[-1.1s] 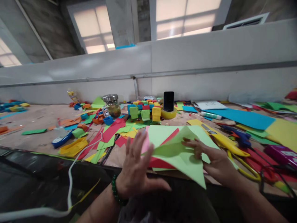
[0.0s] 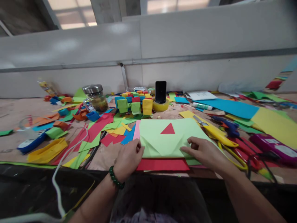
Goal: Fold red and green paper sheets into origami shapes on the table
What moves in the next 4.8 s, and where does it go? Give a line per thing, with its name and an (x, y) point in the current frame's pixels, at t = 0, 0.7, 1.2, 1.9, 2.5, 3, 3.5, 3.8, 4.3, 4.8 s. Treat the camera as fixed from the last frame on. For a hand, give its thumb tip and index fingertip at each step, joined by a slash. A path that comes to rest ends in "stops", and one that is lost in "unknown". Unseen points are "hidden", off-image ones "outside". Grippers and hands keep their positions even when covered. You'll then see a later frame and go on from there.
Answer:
left hand: (141, 146)/(139, 150) (141, 148)/(140, 151) (141, 148)/(141, 149) (147, 138)/(148, 138) (147, 137)/(143, 147) (142, 140)/(137, 150) (142, 141)/(133, 152) (146, 139)/(137, 148) (145, 138)/(136, 147) (144, 138)/(139, 149)
right hand: (181, 145)/(189, 149) (176, 147)/(180, 138) (176, 142)/(183, 140) (184, 139)/(185, 143) (186, 136)/(185, 138) (191, 137)/(189, 141) (189, 136)/(188, 142) (187, 135)/(186, 138) (184, 134)/(184, 136) (187, 133)/(187, 133)

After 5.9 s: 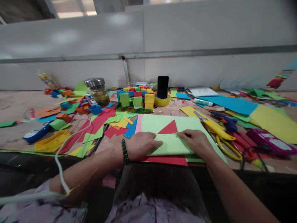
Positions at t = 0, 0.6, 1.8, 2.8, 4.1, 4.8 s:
light green origami paper sheet: (168, 144) (167, 143) (160, 127) (160, 130) (163, 127) (164, 130)
left hand: (151, 146)/(159, 146) (153, 153)/(165, 149) (169, 156)/(163, 138) (155, 157)/(147, 142) (166, 154)/(161, 138) (153, 139)/(150, 119)
right hand: (178, 134)/(179, 139) (167, 162)/(164, 157) (168, 148)/(167, 145) (194, 137)/(183, 135) (172, 144)/(169, 144) (163, 127)/(163, 122)

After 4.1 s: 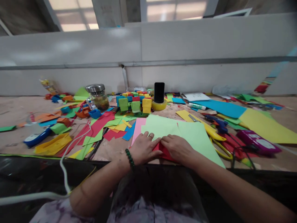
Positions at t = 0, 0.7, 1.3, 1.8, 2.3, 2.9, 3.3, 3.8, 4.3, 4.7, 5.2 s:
light green origami paper sheet: (160, 129) (161, 132) (150, 139) (156, 151) (159, 144) (166, 143) (161, 137) (161, 138) (165, 132) (172, 136) (170, 137)
left hand: (163, 154)/(158, 140) (151, 141)/(148, 122) (155, 130)/(155, 119) (158, 134)/(166, 131) (144, 138)/(143, 124) (145, 147)/(151, 149) (144, 138)/(141, 129) (151, 138)/(144, 130) (152, 130)/(148, 132) (156, 130)/(150, 131) (151, 131)/(147, 134)
right hand: (168, 145)/(165, 145) (160, 129)/(160, 124) (167, 128)/(157, 129) (166, 136)/(157, 135) (182, 142)/(172, 141) (182, 151)/(176, 146) (178, 135)/(181, 126) (178, 138)/(178, 130) (179, 132)/(181, 124) (187, 129)/(187, 127) (192, 130)/(189, 132)

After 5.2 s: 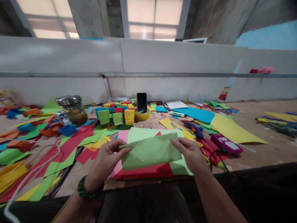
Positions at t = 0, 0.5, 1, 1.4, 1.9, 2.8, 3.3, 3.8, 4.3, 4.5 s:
light green origami paper sheet: (150, 152) (149, 153) (148, 157) (145, 161) (148, 158) (149, 155) (148, 160) stops
left hand: (130, 148)/(127, 151) (128, 150)/(124, 154) (128, 150)/(124, 155) (128, 155)/(127, 155) (129, 152)/(125, 136) (125, 150)/(126, 149) (133, 159)/(141, 157) (141, 167)/(147, 159) (139, 170)/(149, 157) (138, 170)/(149, 158)
right hand: (171, 142)/(169, 143) (171, 143)/(168, 146) (170, 143)/(170, 151) (162, 149)/(163, 155) (163, 146)/(163, 149) (166, 144)/(167, 146) (162, 148)/(161, 150) (161, 153)/(156, 148) (170, 176)/(162, 164) (188, 173)/(180, 166)

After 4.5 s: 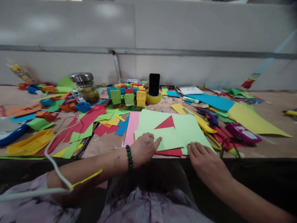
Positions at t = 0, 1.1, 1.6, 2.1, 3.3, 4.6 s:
light green origami paper sheet: (160, 139) (156, 140) (158, 137) (159, 136) (159, 131) (161, 131)
left hand: (150, 147)/(161, 138) (147, 159)/(146, 146) (154, 152)/(150, 149) (156, 150)/(151, 144) (158, 165)/(152, 142) (148, 138)/(142, 128)
right hand: (199, 155)/(191, 148) (173, 149)/(169, 147) (164, 150)/(166, 149) (161, 148)/(163, 149) (174, 146)/(166, 142) (183, 139)/(178, 142)

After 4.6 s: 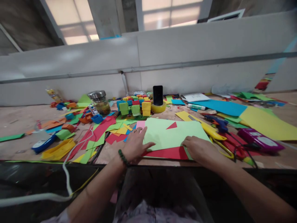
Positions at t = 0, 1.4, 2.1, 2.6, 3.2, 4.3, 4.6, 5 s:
light green origami paper sheet: (166, 138) (158, 130) (163, 144) (169, 150) (166, 145) (159, 141) (163, 138) (159, 141)
left hand: (153, 146)/(147, 136) (153, 139)/(152, 123) (142, 142)/(140, 141) (147, 164)/(158, 156) (143, 157)/(149, 158) (140, 149)/(142, 137) (164, 165)/(160, 148) (139, 156)/(139, 151)
right hand: (190, 146)/(184, 150) (167, 131)/(163, 133) (185, 143)/(176, 143) (183, 153)/(176, 143) (183, 149)/(178, 149) (179, 135)/(180, 132) (165, 154)/(161, 150) (196, 148)/(183, 144)

